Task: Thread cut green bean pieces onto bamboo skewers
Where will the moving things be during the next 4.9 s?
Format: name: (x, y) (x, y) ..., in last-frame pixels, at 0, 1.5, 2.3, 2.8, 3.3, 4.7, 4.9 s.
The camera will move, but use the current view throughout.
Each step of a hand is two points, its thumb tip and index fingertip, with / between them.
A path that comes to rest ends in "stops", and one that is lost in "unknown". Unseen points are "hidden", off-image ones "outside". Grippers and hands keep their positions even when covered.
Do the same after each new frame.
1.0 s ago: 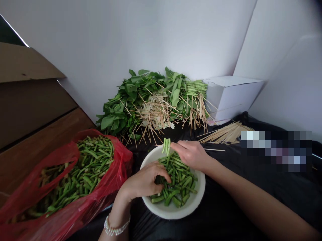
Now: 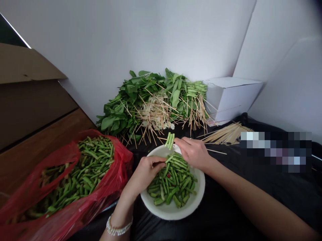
bamboo skewer: (191, 146) (188, 149) (187, 150) (189, 148) (190, 146) (188, 150) (187, 151)
green bean piece: (168, 140) (164, 148) (163, 150) (165, 145) (168, 141) (164, 149) (163, 151)
green bean piece: (168, 160) (153, 145) (160, 148) (163, 144) (165, 139) (161, 148) (161, 150)
left hand: (166, 164)/(171, 161) (154, 149)/(152, 148) (165, 156)/(163, 155) (167, 171)/(167, 171) (158, 152)/(157, 148) (155, 150)/(153, 148) (158, 152)/(156, 150)
right hand: (181, 144)/(174, 142) (177, 151)/(170, 150) (176, 152)/(170, 151) (178, 148)/(171, 147) (181, 145)/(173, 144) (177, 151)/(171, 151) (177, 152)/(170, 153)

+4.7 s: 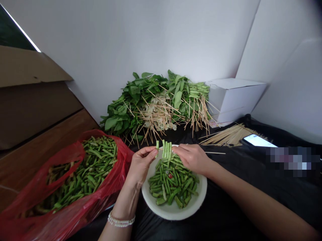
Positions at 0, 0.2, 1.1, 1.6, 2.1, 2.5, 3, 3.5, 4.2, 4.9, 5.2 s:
green bean piece: (166, 149) (165, 151) (167, 146) (169, 142) (167, 147) (167, 148) (166, 151) (168, 145) (168, 145) (169, 143) (167, 147)
green bean piece: (164, 149) (163, 150) (165, 144) (167, 141) (164, 146) (164, 147) (163, 149) (165, 143) (165, 144) (166, 142) (165, 146)
green bean piece: (157, 147) (161, 149) (162, 145) (164, 142) (162, 146) (162, 147) (161, 150) (163, 144) (163, 144) (164, 143) (162, 147)
green bean piece: hidden hidden hidden (159, 152) (154, 147) (155, 149) (158, 152) (160, 145) (160, 146) (161, 145) (160, 149)
left hand: (157, 150)/(155, 148) (161, 153)/(158, 150) (169, 169)/(175, 167) (163, 155)/(160, 153) (157, 150)/(154, 144) (156, 149)/(155, 145) (159, 152)/(158, 148) (169, 166)/(172, 165) (165, 173)/(171, 173) (158, 150)/(158, 148) (154, 148)/(153, 146)
right hand: (179, 152)/(173, 152) (179, 153)/(172, 153) (180, 149)/(174, 148) (182, 146)/(175, 145) (179, 150)/(174, 149) (179, 150)/(174, 150) (179, 152)/(173, 152) (180, 149)/(174, 148) (180, 149)/(173, 148) (181, 148)/(174, 147) (179, 150)/(174, 151)

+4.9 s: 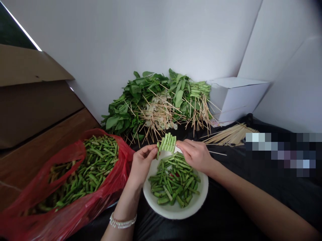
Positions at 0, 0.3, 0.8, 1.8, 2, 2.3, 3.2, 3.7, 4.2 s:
bamboo skewer: (191, 148) (191, 149) (192, 150) (167, 135) (175, 121) (208, 101) (209, 107) hidden hidden
bamboo skewer: hidden hidden hidden hidden hidden hidden hidden (212, 137) (205, 141)
green bean piece: (170, 143) (168, 146) (168, 148) (151, 140) (156, 119) hidden hidden hidden hidden
green bean piece: (168, 141) (166, 145) (165, 147) (148, 139) (154, 118) hidden hidden hidden hidden
green bean piece: (165, 142) (163, 146) (163, 148) (145, 140) (152, 119) hidden hidden hidden hidden
green bean piece: (162, 144) (161, 148) (160, 150) (143, 142) (149, 120) hidden hidden hidden hidden
green bean piece: (158, 149) (155, 148) (156, 148) (141, 142) (146, 120) hidden hidden hidden hidden
left hand: (159, 150)/(159, 148) (156, 148)/(155, 145) (156, 148)/(156, 146) (150, 144)/(147, 141) (159, 148)/(155, 139) (168, 154)/(167, 149) (169, 158)/(168, 152) (172, 163)/(175, 160) (181, 188)/(187, 160)
right hand: (182, 148)/(175, 146) (180, 149)/(175, 150) (180, 151)/(174, 150) (195, 129)/(192, 129) (199, 124)/(195, 127) (209, 116)/(204, 118) (211, 136)/(207, 137) (204, 137)/(202, 140) (188, 139)/(186, 141)

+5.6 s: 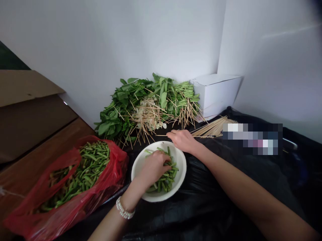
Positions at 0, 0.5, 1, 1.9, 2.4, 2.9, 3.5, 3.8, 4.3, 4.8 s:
bamboo skewer: (186, 137) (183, 137) (178, 144) (180, 144) (180, 145) (180, 147) (180, 142) (182, 141) (179, 144) (179, 145)
green bean piece: hidden (155, 147) (146, 145) (144, 145) (145, 145) (148, 145) (159, 142) (160, 140) (158, 145) (157, 147)
left hand: (171, 167)/(171, 164) (156, 151)/(156, 148) (146, 148)/(146, 145) (146, 148)/(144, 145) (146, 149)/(144, 146) (150, 150)/(148, 147) (159, 164)/(166, 161) (160, 161)/(162, 160) (144, 150)/(145, 147) (144, 149)/(144, 146)
right hand: (172, 137)/(169, 138) (172, 139)/(167, 138) (166, 146)/(157, 144) (164, 147)/(159, 145) (165, 147)/(160, 147) (165, 149)/(160, 149) (166, 143)/(164, 144) (167, 141)/(165, 142) (164, 145)/(163, 147) (164, 148)/(162, 149)

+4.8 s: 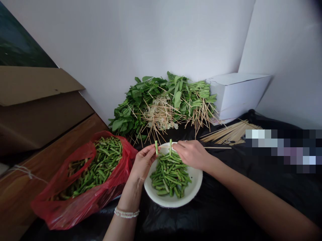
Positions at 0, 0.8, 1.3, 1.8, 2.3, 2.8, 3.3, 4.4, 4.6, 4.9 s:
green bean piece: (171, 147) (170, 147) (170, 148) (173, 142) (172, 143) (175, 139) (171, 146) (168, 150) (170, 148) (173, 142)
green bean piece: (156, 147) (158, 147) (161, 148) (170, 143) (170, 144) (172, 140) (168, 147) (166, 151) (167, 148) (171, 143)
green bean piece: hidden hidden hidden hidden hidden (165, 153) (157, 148) (163, 149) (165, 146) (168, 142)
left hand: (157, 148)/(157, 145) (158, 148)/(156, 146) (161, 149)/(160, 147) (177, 164)/(177, 159) (176, 175)/(182, 172) (167, 152)/(166, 151) (159, 150)/(157, 145) (164, 152)/(159, 144) (168, 154)/(164, 146) (175, 170)/(174, 167)
right hand: (178, 149)/(175, 150) (179, 150)/(175, 151) (178, 150)/(173, 151) (181, 145)/(177, 147) (180, 145)/(177, 147) (181, 141)/(178, 143) (177, 148)/(175, 149) (176, 153)/(172, 154) (177, 150)/(174, 151) (181, 144)/(179, 146)

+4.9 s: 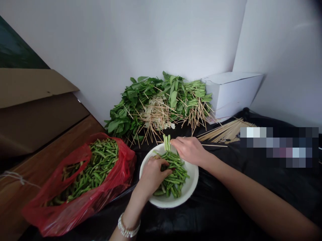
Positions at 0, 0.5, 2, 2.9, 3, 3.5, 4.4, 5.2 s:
green bean piece: (169, 143) (170, 141) (168, 147) (166, 149) (166, 150) (173, 136) (172, 136) (167, 146)
green bean piece: (167, 143) (167, 142) (165, 147) (164, 149) (164, 151) (171, 136) (170, 136) (165, 146)
green bean piece: (165, 142) (165, 140) (163, 146) (162, 149) (162, 150) (169, 135) (168, 135) (163, 146)
green bean piece: hidden hidden (153, 144) (156, 147) (158, 147) (167, 135) (166, 134) (161, 145)
green bean piece: hidden hidden hidden hidden hidden hidden (162, 144) (155, 146)
left hand: (171, 171)/(171, 167) (165, 160)/(167, 161) (155, 150)/(155, 147) (159, 152)/(157, 150) (161, 153)/(159, 151) (172, 156)/(177, 154) (163, 151)/(161, 147) (156, 148)/(153, 145)
right hand: (177, 144)/(175, 146) (176, 143)/(174, 146) (175, 149)/(172, 150) (175, 151)/(170, 152) (174, 152)/(169, 153) (180, 137)/(175, 138) (179, 138)/(174, 139) (174, 147)/(171, 148)

